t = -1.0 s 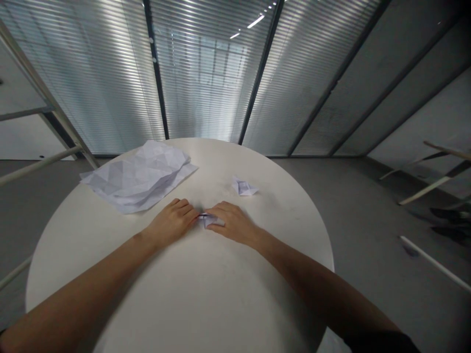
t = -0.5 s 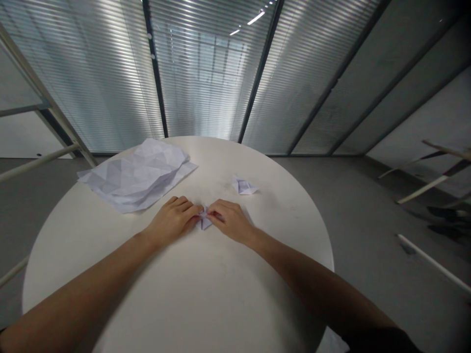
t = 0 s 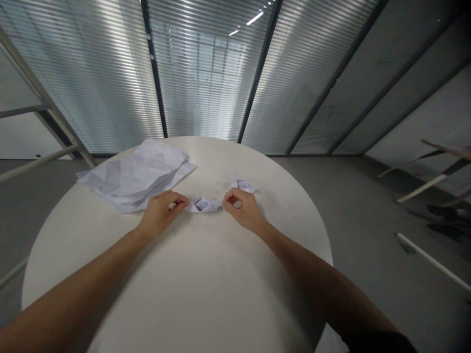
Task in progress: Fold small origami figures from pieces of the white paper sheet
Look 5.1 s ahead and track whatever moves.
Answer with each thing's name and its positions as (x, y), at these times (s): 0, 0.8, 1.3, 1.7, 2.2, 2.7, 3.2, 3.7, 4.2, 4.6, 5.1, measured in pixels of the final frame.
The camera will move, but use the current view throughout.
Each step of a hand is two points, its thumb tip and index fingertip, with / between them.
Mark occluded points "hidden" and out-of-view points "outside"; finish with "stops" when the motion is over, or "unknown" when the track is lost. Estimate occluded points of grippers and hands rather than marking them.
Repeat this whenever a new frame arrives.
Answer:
small folded paper boat: (204, 205) (234, 186) stops
creased white paper sheet: (138, 169) (138, 169) (135, 170) (141, 174) (184, 231) (195, 256) (195, 255) (190, 191) (200, 239) (199, 242) (202, 237)
left hand: (187, 203)/(188, 204) (169, 188)/(166, 186) (150, 192)/(138, 182) (136, 184)/(144, 177) (221, 278)/(211, 276) (170, 263)/(188, 236) (148, 269)/(173, 238) (151, 222)/(153, 223) (164, 213)/(152, 201) (180, 263)/(194, 225) (156, 267)/(178, 229)
right hand: (226, 202)/(226, 204) (248, 192)/(247, 196) (246, 192)/(247, 191) (241, 189)/(243, 184) (216, 215)/(213, 203) (225, 233)/(211, 225) (240, 242)/(224, 227) (242, 209)/(245, 218) (233, 209)/(234, 196) (205, 242)/(198, 210) (242, 236)/(226, 218)

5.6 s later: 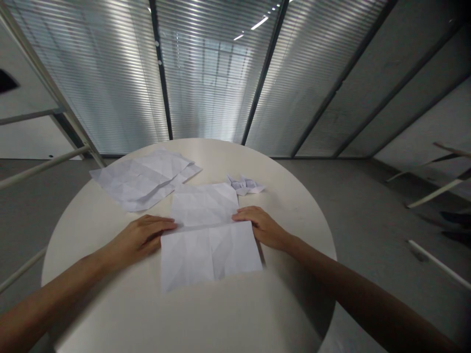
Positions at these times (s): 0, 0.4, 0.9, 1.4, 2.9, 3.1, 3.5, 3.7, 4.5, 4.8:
creased white paper sheet: (208, 229) (204, 217) (207, 216) (212, 218) (207, 217) (206, 216) (207, 206) (206, 200) (199, 213) (202, 212)
left hand: (165, 238)/(178, 228) (171, 226)/(166, 195) (194, 234)/(205, 213) unknown
right hand: (242, 225)/(232, 221) (232, 221)/(236, 196) (218, 230)/(210, 207) (230, 234)/(228, 203) (229, 264)/(223, 223) (235, 269)/(222, 224) (224, 212)/(222, 197) (220, 209)/(228, 187) (202, 223)/(199, 201) (216, 221)/(211, 202)

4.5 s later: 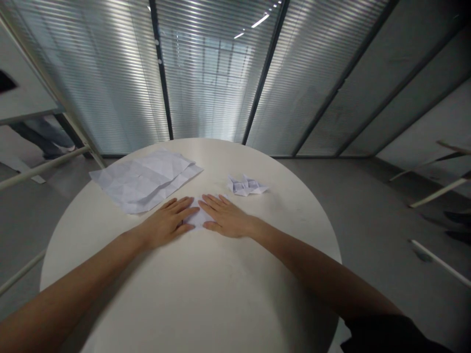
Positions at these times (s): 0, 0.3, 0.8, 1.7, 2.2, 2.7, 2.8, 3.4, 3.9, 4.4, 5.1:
creased white paper sheet: (200, 215) (204, 214) (209, 218) (201, 206) (200, 204) (208, 210) (209, 211) (204, 217) (209, 217) (208, 216) (210, 219)
left hand: (192, 227)/(198, 210) (191, 229)/(195, 204) (193, 233)/(189, 196) (197, 231)/(194, 233) (196, 229)/(208, 227) (198, 254)/(212, 232) (198, 262)/(213, 236) (187, 262)/(215, 241) (195, 223)/(200, 209) (210, 242)/(192, 230) (199, 215)/(198, 205)
right hand: (204, 225)/(200, 203) (218, 223)/(213, 203) (203, 212)/(197, 193) (225, 226)/(221, 218) (220, 221)/(217, 212) (222, 244)/(220, 228) (224, 242)/(225, 222) (220, 235)/(223, 212) (219, 240)/(216, 226) (217, 239)/(216, 227) (220, 210)/(213, 192)

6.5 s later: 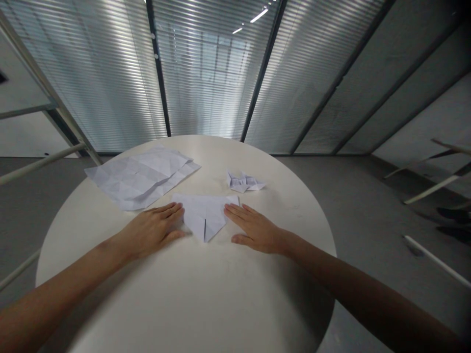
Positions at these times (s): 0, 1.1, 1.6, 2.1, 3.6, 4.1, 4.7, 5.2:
creased white paper sheet: (205, 215) (208, 225) (207, 216) (209, 211) (210, 208) (212, 184) (205, 199) (209, 197)
left hand: (183, 233)/(187, 213) (189, 221)/(189, 215) (186, 222)/(181, 229) (186, 215)/(198, 202) (197, 225)/(199, 213) (199, 197)/(194, 200) (206, 198)/(200, 205) (207, 201)/(206, 209)
right hand: (232, 241)/(224, 212) (224, 214)/(222, 209) (230, 228)/(226, 230) (236, 215)/(229, 205) (241, 220)/(234, 219) (235, 192)/(231, 186) (203, 212)/(209, 196) (210, 206)/(213, 188)

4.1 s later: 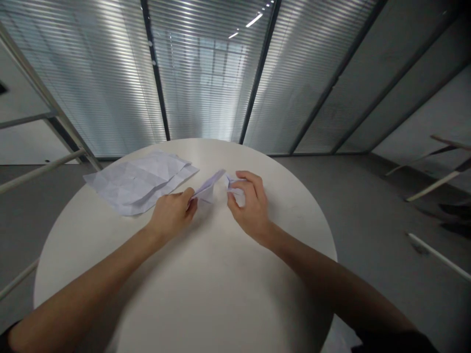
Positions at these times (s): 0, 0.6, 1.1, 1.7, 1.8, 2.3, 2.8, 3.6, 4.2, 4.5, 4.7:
creased white paper sheet: (208, 187) (201, 202) (205, 201) (206, 203) (204, 205) (206, 208) (207, 219) (207, 226) stops
left hand: (195, 201)/(191, 203) (201, 201)/(196, 209) (202, 204)/(202, 212) (199, 206)/(194, 202) (197, 203)/(190, 198) (189, 201)/(187, 190) (186, 210)/(192, 208) (186, 230)/(190, 227) (195, 228)/(211, 215) (197, 240)/(207, 214) (200, 237)/(207, 214)
right hand: (230, 195)/(226, 189) (198, 216)/(205, 199) (205, 209)/(209, 192) (210, 203)/(210, 195) (210, 203)/(210, 196) (215, 194)/(213, 189) (220, 206)/(216, 206) (225, 225)/(223, 222) (219, 214)/(221, 210) (223, 217)/(220, 214) (220, 219)/(218, 212)

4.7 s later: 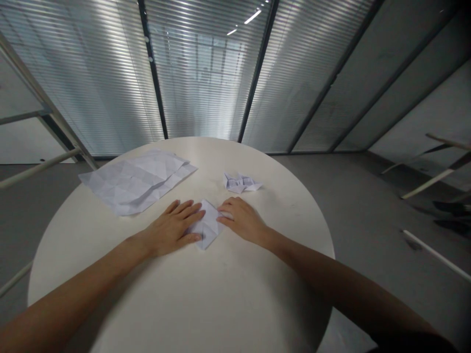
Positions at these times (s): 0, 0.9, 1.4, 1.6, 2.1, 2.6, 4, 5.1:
creased white paper sheet: (207, 223) (203, 217) (205, 219) (204, 218) (204, 228) (205, 229) (207, 205) (205, 206)
left hand: (199, 237)/(206, 214) (186, 220)/(193, 224) (190, 219)/(193, 210) (189, 218)/(189, 207) (181, 222)/(185, 226) (198, 232)/(193, 233) (199, 200)/(201, 199) (207, 215)/(198, 198)
right hand: (219, 218)/(217, 211) (220, 217)/(214, 221) (221, 213)/(216, 202) (221, 213)/(217, 200) (226, 220)/(220, 222) (214, 230)/(203, 221) (207, 202)/(214, 204) (203, 210)/(208, 200)

